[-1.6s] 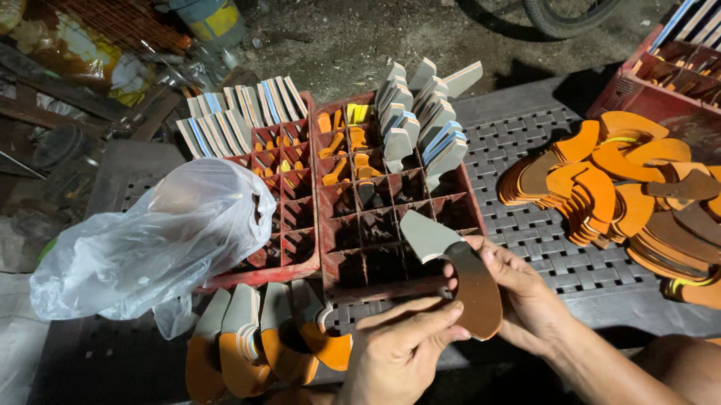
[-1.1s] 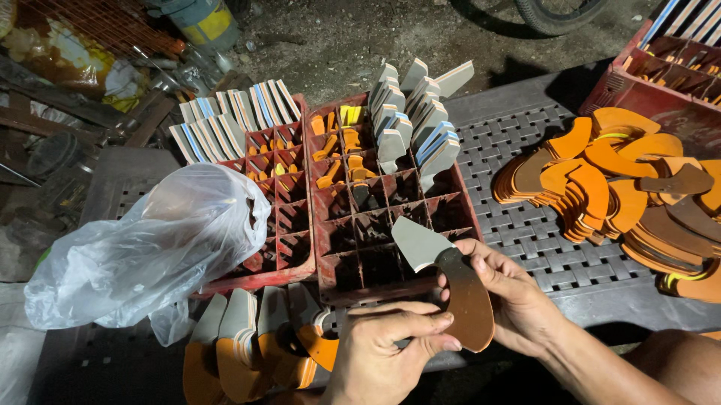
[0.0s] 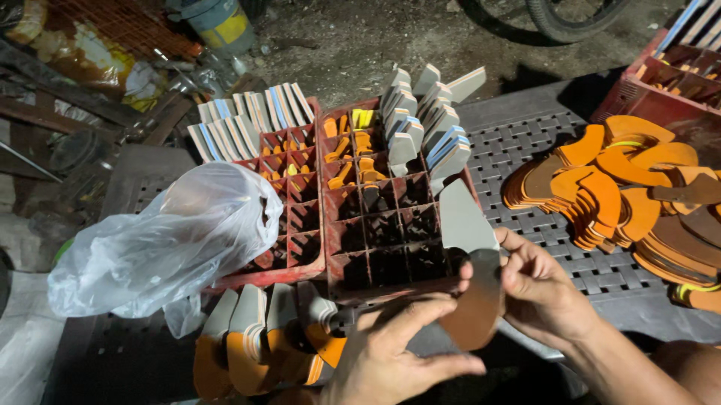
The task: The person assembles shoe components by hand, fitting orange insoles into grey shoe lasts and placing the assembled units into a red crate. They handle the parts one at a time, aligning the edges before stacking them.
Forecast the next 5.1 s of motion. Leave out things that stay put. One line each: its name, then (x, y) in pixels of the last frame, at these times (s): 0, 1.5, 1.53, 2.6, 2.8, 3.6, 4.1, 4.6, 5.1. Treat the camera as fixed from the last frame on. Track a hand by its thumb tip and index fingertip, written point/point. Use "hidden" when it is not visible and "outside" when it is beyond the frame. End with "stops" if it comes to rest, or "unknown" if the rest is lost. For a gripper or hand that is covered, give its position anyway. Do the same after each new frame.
grey knife-shaped cutout with brown-orange handle: (473, 261) (479, 241) (481, 243) (470, 273) (457, 280) (464, 281) (445, 272) (449, 268) (446, 273)
left hand: (476, 363)/(446, 303) (462, 310)/(449, 283) (461, 306)/(448, 280) (452, 303)/(472, 296) (416, 274)/(458, 296) (469, 314)/(479, 302) (475, 320)/(481, 307) (474, 304)/(486, 304) (473, 314)/(483, 309)
right hand: (505, 265)/(474, 237) (486, 284)/(490, 251) (484, 285)/(489, 251) (473, 277)/(459, 271) (461, 289)/(448, 274) (459, 300)/(463, 288) (454, 299)/(458, 286) (462, 288)/(459, 285) (461, 296)/(451, 280)

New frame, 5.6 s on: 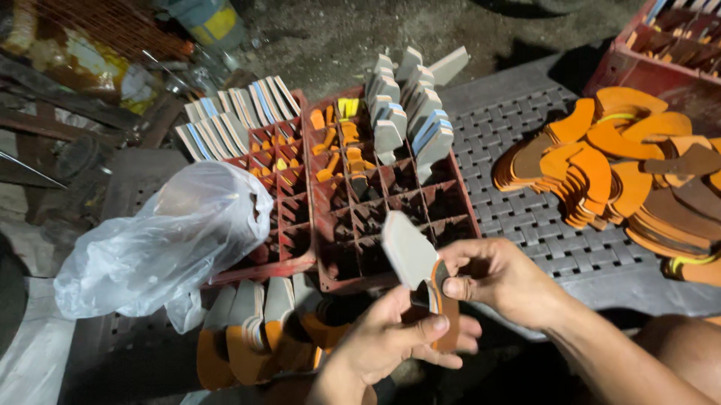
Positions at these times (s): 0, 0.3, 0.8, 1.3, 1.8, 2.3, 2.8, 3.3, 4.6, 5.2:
grey knife-shaped cutout with brown-orange handle: (426, 275) (417, 258) (425, 247) (445, 263) (442, 255) (467, 338) (404, 284) (243, 278) (410, 261) (420, 262)
curved orange and dark brown handle piece: (359, 186) (359, 186) (359, 186) (359, 186) (359, 186) (359, 186) (359, 186) hidden (480, 277) (444, 297)
left hand: (437, 317)/(447, 290) (436, 301)/(438, 303) (451, 301)/(437, 291) (456, 334)/(464, 324) (458, 323)/(442, 300) (423, 292)/(484, 340) (394, 281)/(420, 296) (201, 293)/(262, 279) (419, 302)/(418, 274) (437, 312)/(437, 274)
right hand: (444, 284)/(436, 275) (443, 275)/(442, 266) (448, 261)/(446, 259) (461, 270)/(456, 256) (448, 265)/(457, 254) (471, 300)/(490, 293) (400, 260)/(406, 251) (351, 187)/(354, 180) (495, 260)/(465, 241) (444, 303)/(439, 273)

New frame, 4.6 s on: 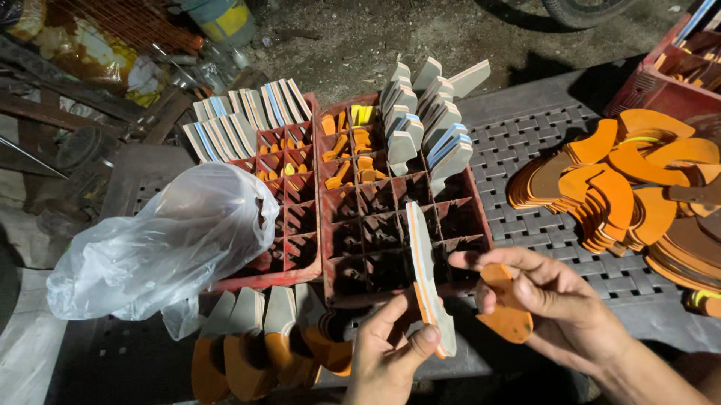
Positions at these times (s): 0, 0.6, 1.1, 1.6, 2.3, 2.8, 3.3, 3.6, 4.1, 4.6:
grey knife-shaped cutout with brown-orange handle: (427, 281) (440, 285) (446, 281) (445, 281) (415, 283) (420, 289) (422, 287) (427, 294) (484, 298) (488, 310)
curved orange and dark brown handle piece: (505, 304) (462, 321) (463, 323) (467, 324) (433, 310) (434, 313) (433, 316) (446, 335) hidden hidden
left hand: (437, 327)/(435, 294) (458, 341)/(457, 298) (464, 339)/(463, 300) (467, 341)/(465, 300) (411, 308)/(409, 283) (411, 307)/(424, 295) (410, 313)/(423, 299) (433, 347)/(438, 313) (465, 377)/(471, 333) (455, 337)/(468, 323)
right hand: (523, 287)/(488, 264) (463, 329)/(458, 295) (464, 329)/(459, 296) (466, 325)/(468, 296) (472, 367)/(463, 333) (484, 343)/(459, 335) (476, 353)/(456, 340) (497, 369)/(475, 334) (476, 324)/(477, 286) (478, 334)/(457, 287)

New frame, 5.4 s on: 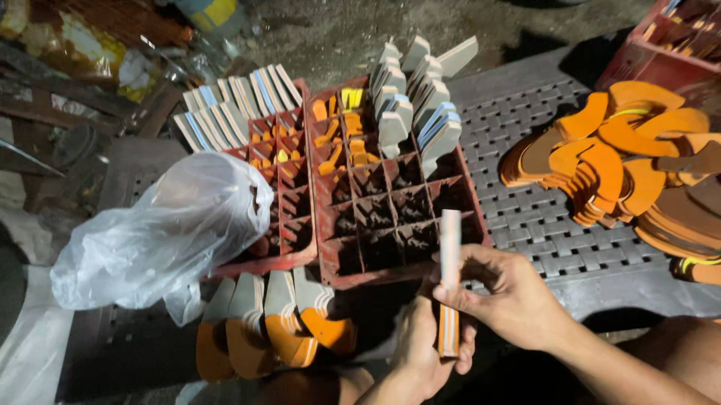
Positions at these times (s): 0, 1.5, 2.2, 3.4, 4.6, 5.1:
grey knife-shaped cutout with brown-orange handle: (449, 283) (465, 309) (386, 306) (283, 307) (277, 302) (276, 305)
curved orange and dark brown handle piece: (458, 332) (474, 349) hidden (296, 341) hidden (278, 332)
left hand: (429, 287)/(465, 303) (446, 301)/(479, 350) (359, 310)/(408, 329) (284, 314)/(262, 319) (316, 347)/(302, 326) (363, 338)/(344, 306)
right hand: (443, 297)/(444, 283) (508, 250)/(455, 278) (405, 337)/(392, 313) (439, 323)/(440, 300) (431, 337)/(427, 314) (465, 146)/(496, 127)

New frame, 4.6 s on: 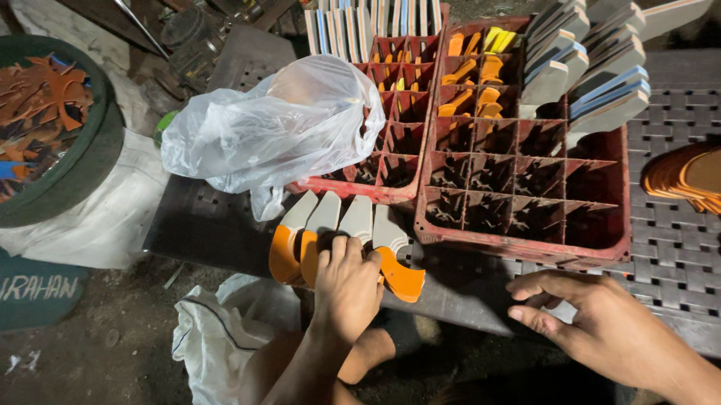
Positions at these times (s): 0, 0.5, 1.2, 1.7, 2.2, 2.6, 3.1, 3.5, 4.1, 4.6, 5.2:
grey layered knife-shaped cutout: (605, 116) (605, 116) (614, 163) (376, 162) (385, 142) (407, 150) (531, 193) (587, 243) (688, 251) (658, 234) (628, 226)
curved orange and brown handle piece: hidden hidden hidden hidden hidden (503, 108) (564, 239) (583, 284) (649, 219) (595, 205) (554, 220)
left hand: (381, 287)/(373, 263) (461, 294)/(443, 256) (505, 265)/(498, 199) (406, 209)/(400, 182) (415, 197)/(410, 170) (421, 187)/(429, 174) (520, 236)/(543, 231) (594, 297)/(603, 278) (710, 331)/(670, 254) (608, 245)/(585, 219) (586, 232)/(536, 218)
right hand: (519, 321)/(515, 296) (646, 125)/(697, 113) (633, 131)/(634, 141) (496, 101)/(503, 94) (480, 102)/(498, 114) (545, 62)/(547, 68) (598, 170)/(583, 191) (619, 231)/(603, 239) (699, 276)/(653, 245) (712, 257)/(640, 229) (691, 223)/(620, 218)

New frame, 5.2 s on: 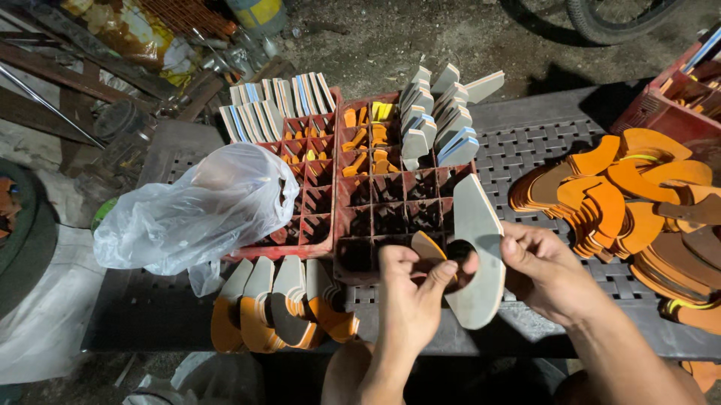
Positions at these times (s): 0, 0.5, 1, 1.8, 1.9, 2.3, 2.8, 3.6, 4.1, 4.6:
grey layered knife-shaped cutout: (479, 250) (474, 250) (496, 228) (484, 227) (485, 228) (480, 229) (503, 232) (500, 223) (485, 223) (485, 225)
curved orange and brown handle piece: (430, 254) (422, 254) (465, 274) (473, 274) (474, 275) (470, 275) (486, 282) (503, 268) (477, 266) (474, 269)
left hand: (451, 260)/(419, 254) (440, 272)/(418, 240) (474, 298)/(452, 260) (480, 298)/(461, 257) (480, 298)/(462, 254) (476, 300)/(460, 258) (480, 316)/(442, 248) (498, 317)/(464, 265) (482, 299)/(456, 248) (476, 298)/(458, 259)
right hand: (505, 243)/(474, 244) (501, 234)/(481, 225) (513, 264)/(504, 231) (502, 266)/(495, 234) (501, 267)/(495, 237) (494, 268)/(488, 236) (530, 262)/(503, 226) (535, 242)/(508, 236) (505, 250)/(497, 224) (496, 271)/(497, 228)

